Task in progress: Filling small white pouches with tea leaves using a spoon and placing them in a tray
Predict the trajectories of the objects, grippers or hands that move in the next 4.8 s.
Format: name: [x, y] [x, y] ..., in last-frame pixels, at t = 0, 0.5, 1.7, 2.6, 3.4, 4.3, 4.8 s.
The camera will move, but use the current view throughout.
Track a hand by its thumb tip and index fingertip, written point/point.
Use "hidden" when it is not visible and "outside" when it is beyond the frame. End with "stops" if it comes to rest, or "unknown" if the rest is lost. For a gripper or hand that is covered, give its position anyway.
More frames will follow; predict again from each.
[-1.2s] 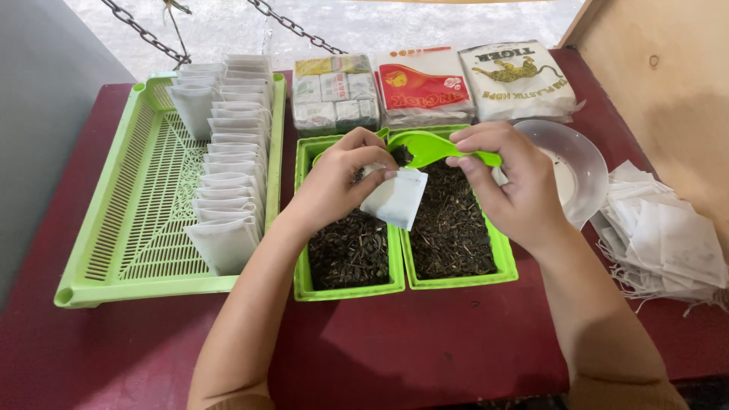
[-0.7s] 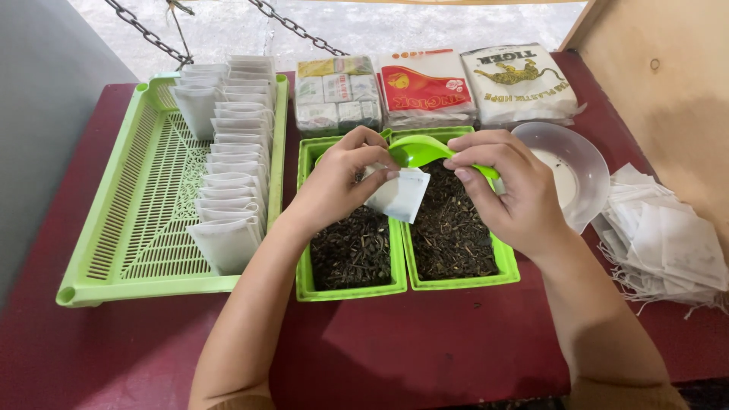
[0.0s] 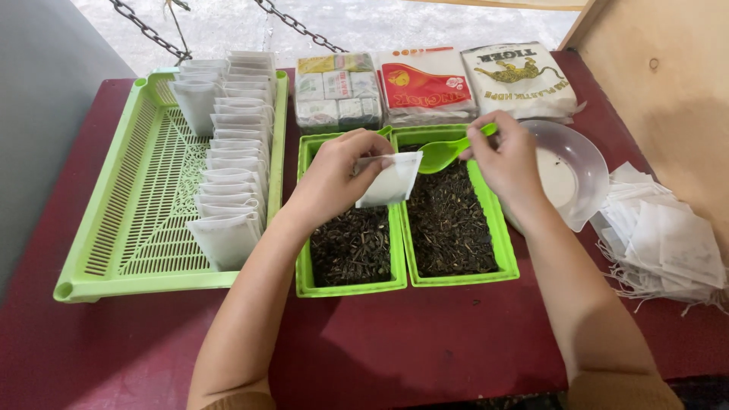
small white tea pouch: [390, 180] [399, 181] [464, 149] [565, 163] [556, 159] stops
left hand: [387, 161]/[392, 154] [393, 161]/[400, 141] [450, 162]/[449, 155] [518, 152]/[525, 147] [518, 139]/[506, 105] [540, 116]/[525, 110] [539, 125]/[528, 127]
right hand: [471, 138]/[468, 132] [405, 219]/[402, 177] [462, 188]/[455, 155] [576, 174]/[590, 173] [604, 135]/[616, 119] [598, 142]/[619, 117] [567, 151]/[564, 136]

